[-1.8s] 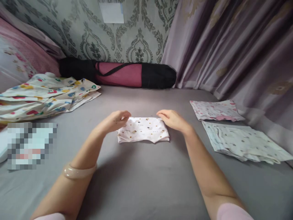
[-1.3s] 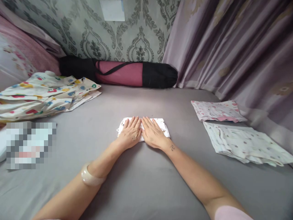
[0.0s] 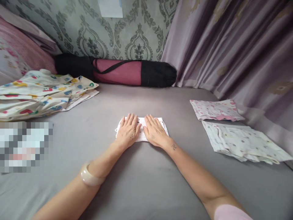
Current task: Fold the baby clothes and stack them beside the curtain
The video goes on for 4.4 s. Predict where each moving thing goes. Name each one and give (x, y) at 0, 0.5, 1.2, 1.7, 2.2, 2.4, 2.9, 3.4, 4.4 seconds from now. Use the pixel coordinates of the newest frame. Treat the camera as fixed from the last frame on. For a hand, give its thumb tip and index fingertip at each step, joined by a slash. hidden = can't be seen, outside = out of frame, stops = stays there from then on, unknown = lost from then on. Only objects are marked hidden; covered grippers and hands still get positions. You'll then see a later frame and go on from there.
folded white baby garment with small prints: (142, 129) (142, 129) (141, 129) (140, 130) (141, 131) (150, 130) (226, 136) (256, 143) (240, 139)
left hand: (139, 124)/(137, 115) (134, 122)/(128, 114) (127, 120)/(121, 120) (126, 125)/(118, 131) (132, 122)/(125, 125) (145, 119)/(135, 122) (218, 124)/(206, 114) (240, 140)/(238, 131) (231, 145)/(224, 136)
right hand: (145, 126)/(145, 117) (152, 122)/(155, 114) (158, 119)/(159, 113) (164, 126)/(164, 131) (162, 131)/(162, 133) (172, 130)/(172, 132) (255, 138)/(257, 140) (291, 143)/(291, 142) (278, 145)/(271, 139)

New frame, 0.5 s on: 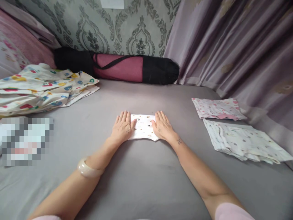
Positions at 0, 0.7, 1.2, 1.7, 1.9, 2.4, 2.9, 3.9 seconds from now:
folded white baby garment with small prints: (143, 127) (142, 127) (141, 129) (142, 129) (151, 129) (228, 136) (257, 144) (241, 139)
left hand: (135, 120)/(129, 112) (127, 118)/(121, 118) (126, 123)/(119, 128) (133, 121)/(125, 123) (146, 117)/(136, 120) (220, 124)/(207, 113) (242, 140)/(239, 131) (232, 145)/(225, 136)
right hand: (153, 121)/(156, 113) (159, 118)/(160, 112) (164, 125)/(164, 130) (163, 129)/(163, 132) (172, 129)/(173, 131) (257, 138)/(258, 140) (292, 144)/(292, 143) (279, 146)/(272, 139)

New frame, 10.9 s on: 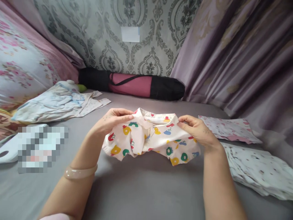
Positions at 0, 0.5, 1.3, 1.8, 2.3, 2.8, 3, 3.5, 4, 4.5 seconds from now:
baby shirt with colorful letters: (150, 136) (152, 136) (151, 135) (150, 136) (155, 97) (154, 103) (150, 102) (148, 101) (159, 94) (158, 105)
left hand: (134, 117)/(134, 115) (135, 116)/(135, 112) (136, 114)/(133, 113) (131, 112)/(128, 112) (120, 33)/(121, 41) (131, 38)/(126, 44) unknown
right hand: (177, 124)/(178, 123) (177, 121)/(171, 123) (173, 126)/(171, 124) (175, 124)/(169, 125) (202, 62)/(194, 64) (190, 49)/(189, 54) (190, 45)/(187, 56) (189, 46)/(186, 55) (193, 55)/(188, 61) (198, 69)/(188, 73)

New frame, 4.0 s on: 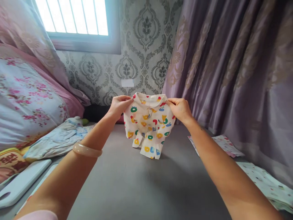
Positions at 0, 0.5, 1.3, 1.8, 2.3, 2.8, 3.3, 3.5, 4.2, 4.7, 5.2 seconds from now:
baby shirt with colorful letters: (149, 123) (149, 131) (152, 123) (147, 127) (151, 182) (146, 201) (146, 190) (145, 189) (144, 187) stops
left hand: (136, 100)/(134, 100) (138, 106)/(136, 105) (131, 92)/(131, 92) (119, 95)/(116, 94) (106, 100)/(111, 94) (132, 145)/(133, 146) (132, 142)/(134, 141) (133, 141)/(134, 143) (137, 138)/(137, 140) (136, 138)/(134, 139) (156, 146)/(157, 146)
right hand: (164, 102)/(163, 103) (166, 110)/(163, 111) (166, 98)/(164, 100) (182, 103)/(177, 100) (187, 106)/(184, 106) (159, 146)/(157, 149) (157, 144)/(156, 145) (157, 143)/(156, 145) (154, 139)/(154, 140) (154, 137)/(156, 142) (174, 146)/(174, 150)

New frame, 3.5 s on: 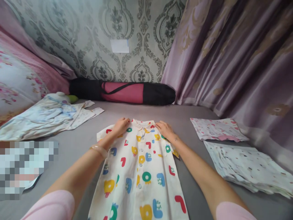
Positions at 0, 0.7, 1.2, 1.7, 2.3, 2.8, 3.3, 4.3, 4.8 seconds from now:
baby shirt with colorful letters: (141, 167) (140, 165) (138, 165) (139, 165) (137, 165) (138, 164) (140, 164) (141, 157) (142, 158)
left hand: (129, 122)/(130, 123) (134, 119)/(134, 121) (133, 119)/(131, 120) (155, 129)/(156, 128) (157, 133)/(157, 127) (129, 118)/(130, 118) (133, 120)/(131, 123) (115, 120)/(110, 123) (108, 120)/(108, 121)
right hand: (156, 125)/(155, 127) (153, 121)/(152, 121) (153, 118)/(154, 124) (174, 129)/(174, 132) (176, 129)/(174, 129) (171, 126)/(169, 127) (153, 122)/(154, 122) (135, 120)/(133, 119) (126, 123)/(129, 117)

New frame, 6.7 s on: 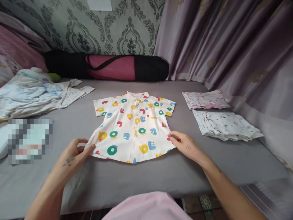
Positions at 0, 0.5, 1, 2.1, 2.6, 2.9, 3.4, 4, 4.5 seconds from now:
left hand: (96, 144)/(91, 142) (98, 140)/(95, 144) (109, 114)/(107, 118) (130, 119)/(129, 112) (109, 142)/(113, 130) (107, 144)/(110, 135) (133, 156)/(141, 142) (150, 99)/(153, 98) (154, 98)/(154, 99)
right hand: (171, 138)/(168, 138) (169, 134)/(168, 140) (151, 123)/(151, 113) (144, 114)/(144, 107) (149, 155)/(142, 140) (155, 181)/(142, 173) (160, 155)/(155, 140) (173, 141)/(170, 139) (174, 141)/(175, 144)

